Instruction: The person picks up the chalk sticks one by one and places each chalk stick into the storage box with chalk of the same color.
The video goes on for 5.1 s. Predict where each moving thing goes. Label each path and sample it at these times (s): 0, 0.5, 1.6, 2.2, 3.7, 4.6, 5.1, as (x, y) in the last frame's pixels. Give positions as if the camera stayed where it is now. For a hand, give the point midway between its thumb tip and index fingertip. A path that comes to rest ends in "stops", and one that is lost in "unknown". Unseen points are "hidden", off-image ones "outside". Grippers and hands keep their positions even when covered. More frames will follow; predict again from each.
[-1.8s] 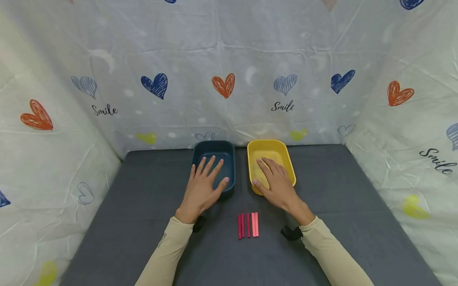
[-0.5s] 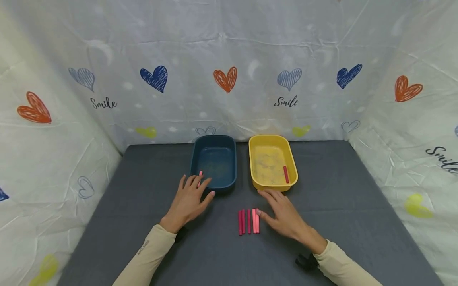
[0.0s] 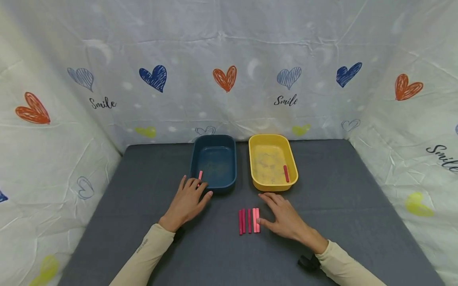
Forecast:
light pink chalk stick: (258, 220) (258, 220) (258, 220) (258, 215) (241, 176) (225, 166) (220, 165)
right hand: (243, 205) (243, 212) (243, 217) (244, 212) (227, 175) (212, 165) (205, 164)

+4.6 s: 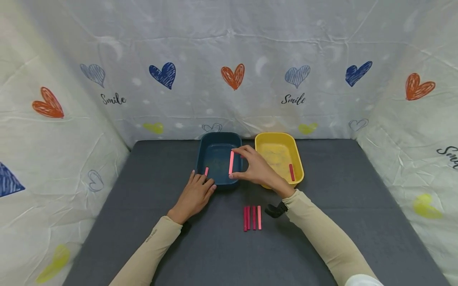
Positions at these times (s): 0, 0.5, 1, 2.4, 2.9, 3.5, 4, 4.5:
light pink chalk stick: (231, 163) (226, 162) (223, 160) (213, 160) (212, 164) (212, 167) (212, 170) (213, 171)
right hand: (218, 162) (212, 161) (209, 158) (199, 159) (199, 162) (199, 165) (199, 168) (200, 169)

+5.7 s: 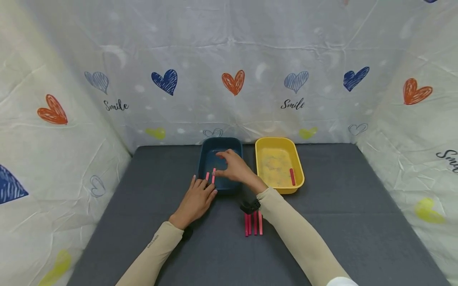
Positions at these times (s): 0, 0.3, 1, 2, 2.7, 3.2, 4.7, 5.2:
right hand: (202, 162) (206, 165) (219, 174) (240, 187) (246, 201) (246, 208) (245, 219) (246, 219)

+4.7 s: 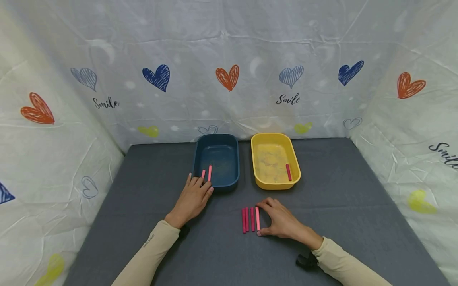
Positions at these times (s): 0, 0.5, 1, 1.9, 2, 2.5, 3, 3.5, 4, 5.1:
light pink chalk stick: (258, 218) (258, 218) (259, 211) (253, 191) (252, 189) (245, 182) (238, 174) (231, 170) (226, 167) (217, 162)
right hand: (242, 216) (243, 216) (243, 209) (239, 190) (238, 189) (230, 181) (224, 173) (217, 170) (212, 166) (203, 160)

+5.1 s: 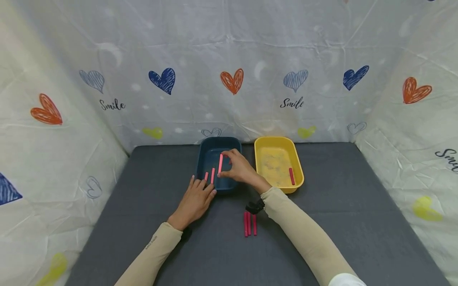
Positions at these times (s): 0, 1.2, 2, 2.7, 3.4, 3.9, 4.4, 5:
light pink chalk stick: (220, 164) (216, 169) (216, 175) stops
right hand: (207, 163) (203, 168) (202, 173) (202, 174) (204, 164) (210, 164) (220, 170) (233, 177)

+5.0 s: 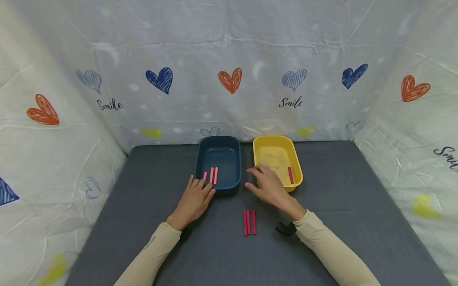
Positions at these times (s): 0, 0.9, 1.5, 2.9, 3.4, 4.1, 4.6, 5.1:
left hand: (201, 188) (201, 188) (201, 188) (205, 184) (221, 194) (233, 212) (233, 218) (233, 221)
right hand: (232, 177) (256, 181) (265, 185) (270, 188) stops

